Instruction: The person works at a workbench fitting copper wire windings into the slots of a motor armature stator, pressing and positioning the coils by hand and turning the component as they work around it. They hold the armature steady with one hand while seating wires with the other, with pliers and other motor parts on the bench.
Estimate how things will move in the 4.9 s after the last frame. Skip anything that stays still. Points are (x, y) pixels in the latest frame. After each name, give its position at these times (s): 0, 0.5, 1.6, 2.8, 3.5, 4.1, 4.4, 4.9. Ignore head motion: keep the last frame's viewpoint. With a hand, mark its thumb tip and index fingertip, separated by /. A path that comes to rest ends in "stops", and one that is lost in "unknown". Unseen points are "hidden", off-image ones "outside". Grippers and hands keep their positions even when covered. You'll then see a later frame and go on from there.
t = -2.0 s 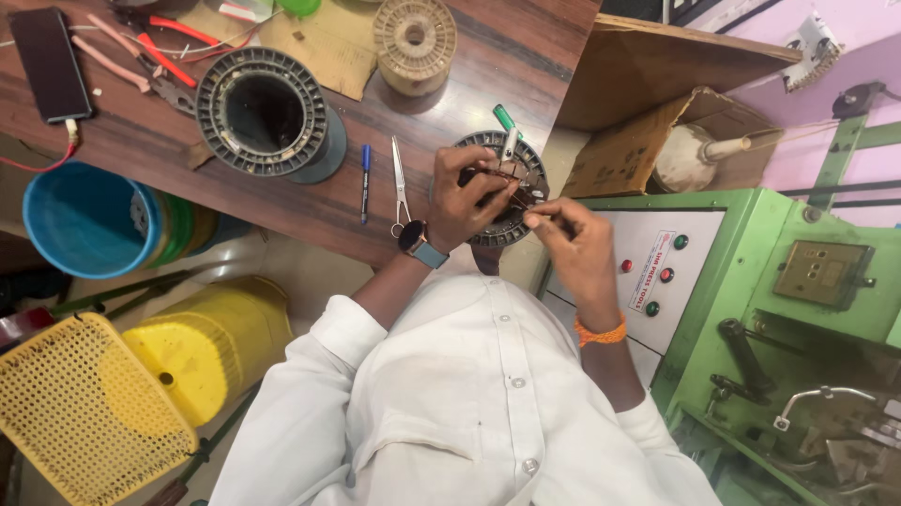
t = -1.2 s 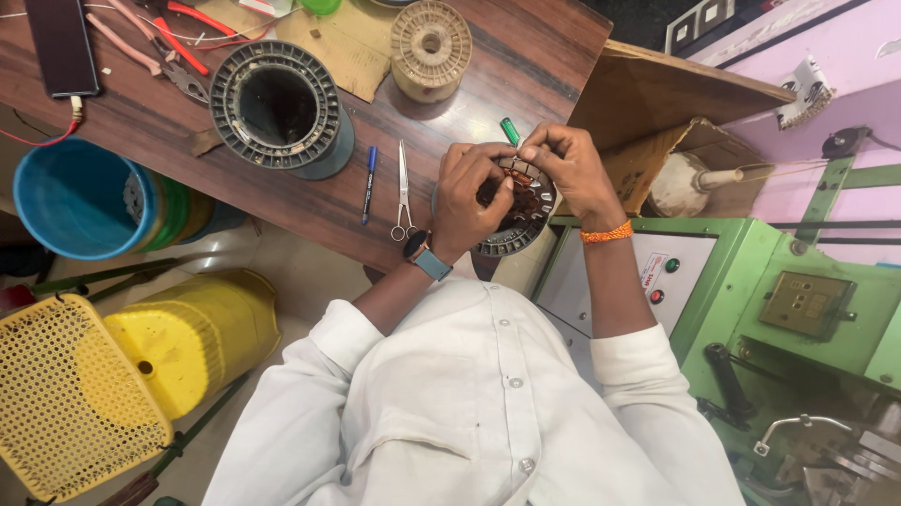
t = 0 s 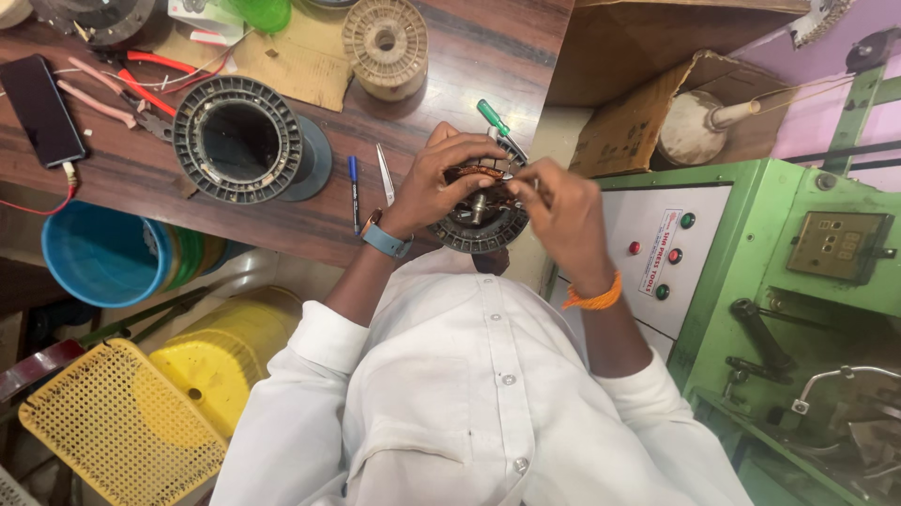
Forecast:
motor stator with copper windings: (484, 180) (486, 182) (496, 175) (488, 176) (499, 170) (503, 170) (500, 174) (495, 175)
thin copper wire strand: (510, 181) (494, 211) (493, 137) (510, 175) (523, 193) (514, 125) (541, 151) (517, 178)
left hand: (493, 184)/(501, 154) (501, 203)/(506, 183) (493, 173)/(484, 177) (498, 168)/(501, 118) (501, 172)/(487, 170) (498, 161)/(496, 129) (498, 165)/(505, 110) (504, 174)/(518, 158)
right hand: (512, 184)/(522, 183) (499, 215)/(499, 208) (496, 134)/(501, 133) (515, 178)/(520, 170) (526, 193)/(531, 174) (517, 120)/(514, 118) (548, 149)/(551, 146) (521, 183)/(523, 179)

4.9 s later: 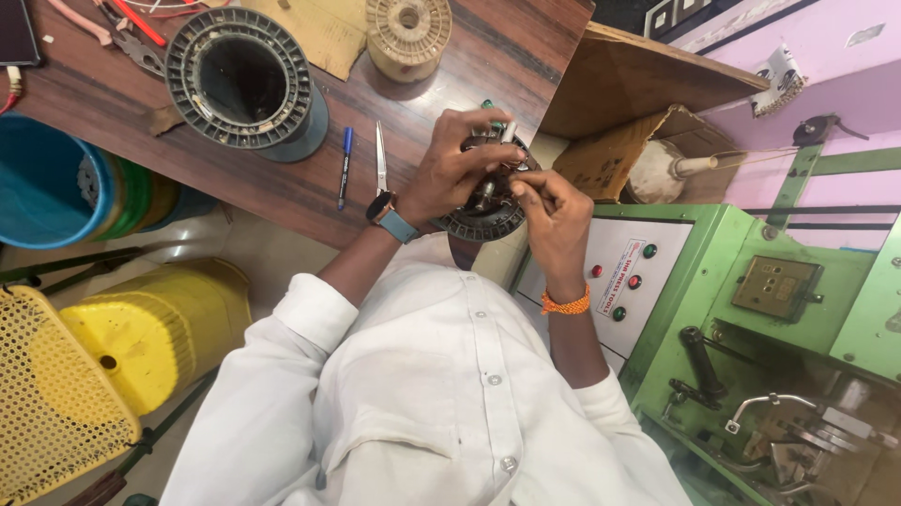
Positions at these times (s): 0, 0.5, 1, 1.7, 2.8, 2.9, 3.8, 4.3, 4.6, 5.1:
thin copper wire strand: (512, 180) (518, 191) (508, 134) (520, 171) (517, 136) (530, 149) (514, 190) (510, 130) (511, 133) (514, 140)
left hand: (501, 173)/(520, 159) (499, 173)/(487, 172) (509, 164)/(499, 155) (507, 170)/(525, 157) (508, 175)/(497, 151) (509, 182)/(509, 135) (511, 189)/(510, 176) (492, 158)/(483, 161) (507, 172)/(508, 138) (523, 165)/(487, 84)
right hand: (516, 185)/(517, 182) (523, 195)/(526, 191) (512, 127)/(510, 127) (525, 180)/(524, 172) (515, 134)/(515, 139) (535, 147)/(533, 148) (517, 193)/(523, 185) (513, 127)/(518, 127) (509, 131)/(513, 136) (517, 140)/(522, 143)

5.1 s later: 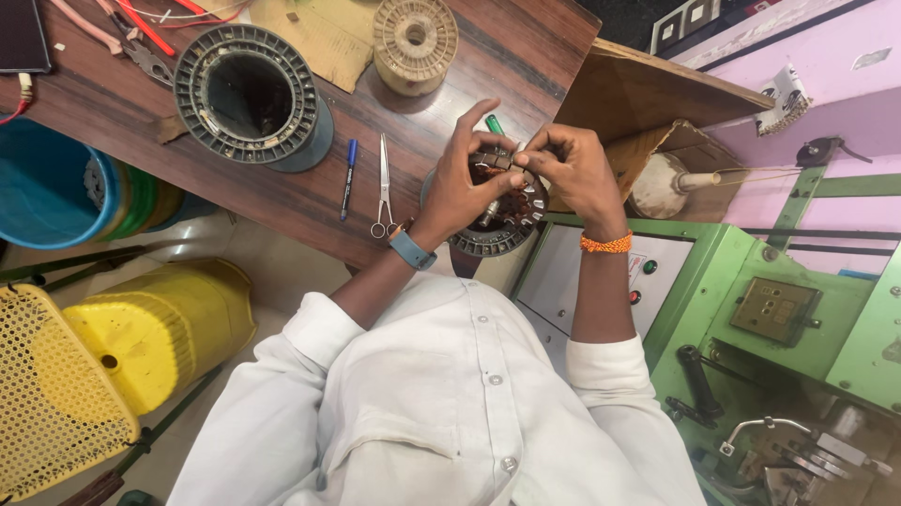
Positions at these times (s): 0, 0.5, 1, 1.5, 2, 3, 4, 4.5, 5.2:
thin copper wire strand: (517, 156) (535, 171) (508, 201) (530, 206) (524, 147) (549, 191) (525, 177) (533, 158) (496, 209)
left hand: (525, 182)/(491, 101) (512, 179)/(523, 158) (512, 174)/(521, 157) (522, 181)/(500, 179) (505, 176)/(489, 179) (515, 187)/(525, 136) (504, 182)/(492, 183) (518, 196)/(522, 155) (508, 201)/(511, 189)
right hand: (520, 157)/(525, 160) (537, 168)/(536, 172) (507, 203)/(514, 198) (531, 207)/(545, 198) (524, 144)/(522, 144) (559, 186)/(556, 183) (530, 175)/(536, 174) (530, 155)/(528, 153) (496, 211)/(500, 201)

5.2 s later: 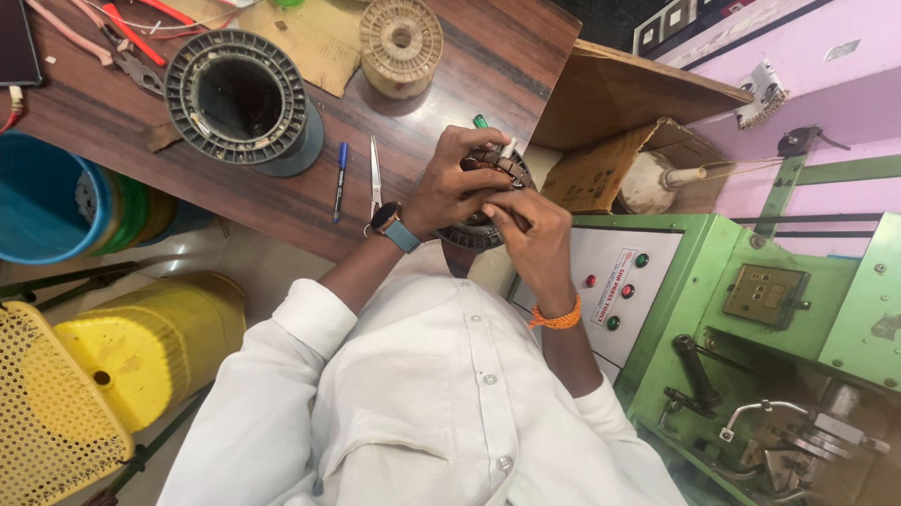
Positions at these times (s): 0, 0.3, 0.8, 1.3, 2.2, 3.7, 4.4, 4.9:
thin copper wire strand: (487, 205) (512, 163) (519, 145) (517, 149) (507, 156) (497, 157) stops
left hand: (499, 197)/(501, 185) (498, 176)/(483, 174) (502, 172)/(493, 167) (512, 182)/(503, 151) (486, 189)/(504, 179) (473, 211)/(496, 180) (481, 198)/(492, 177) (485, 215)/(484, 187)
right hand: (487, 207)/(490, 197) (519, 161)/(522, 160) (515, 142)/(512, 142) (514, 143)/(516, 145) (507, 150)/(506, 150) (497, 153)/(496, 158) (498, 161)/(494, 166) (495, 157)/(491, 164)

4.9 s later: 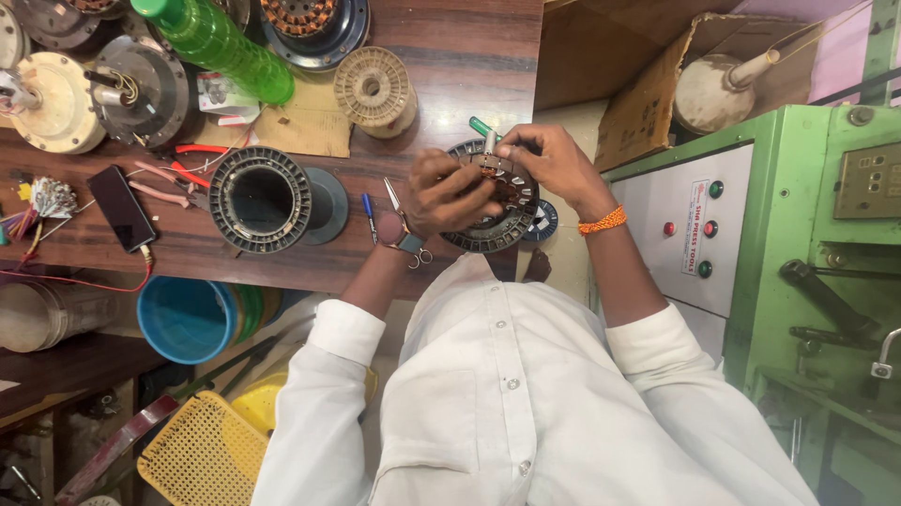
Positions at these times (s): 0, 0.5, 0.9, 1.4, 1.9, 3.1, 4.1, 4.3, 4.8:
thin copper wire strand: (497, 152) (479, 148) (471, 151) (473, 150) (485, 150) (485, 149) (488, 148) (502, 151) (509, 170)
left hand: (507, 210)/(494, 185) (476, 202)/(446, 170) (484, 191)/(485, 177) (472, 176)/(474, 163) (475, 180)/(476, 164) (473, 179)/(471, 172) (473, 177)/(474, 169) (488, 183)/(476, 160) (504, 176)/(500, 145)
right hand: (498, 151)/(500, 158) (471, 144)/(470, 148) (464, 146)/(460, 151) (469, 148)/(464, 149) (482, 149)/(480, 150) (484, 145)/(487, 141) (486, 145)/(486, 138) (500, 149)/(501, 141) (518, 177)/(516, 162)

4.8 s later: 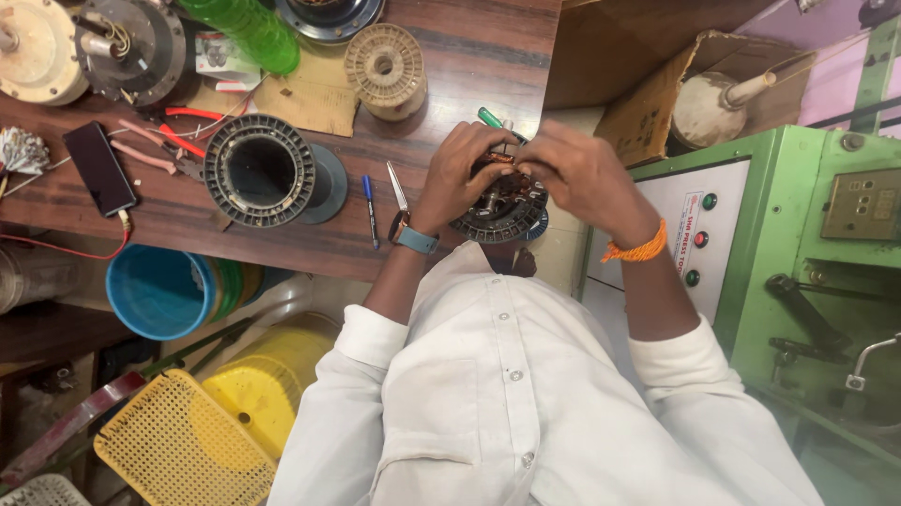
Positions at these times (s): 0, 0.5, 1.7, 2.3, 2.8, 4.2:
thin copper wire strand: (518, 163) (533, 174) (517, 180) (511, 131) (541, 144) (536, 134)
left hand: (510, 169)/(510, 138) (498, 165)/(487, 167) (512, 170)/(517, 159) (504, 162)/(492, 164) (501, 165)/(508, 117) (527, 166)/(513, 121)
right hand: (526, 172)/(526, 156) (538, 170)/(542, 162) (520, 178)/(524, 171) (510, 125)/(515, 125) (541, 143)/(546, 144) (534, 130)/(532, 132)

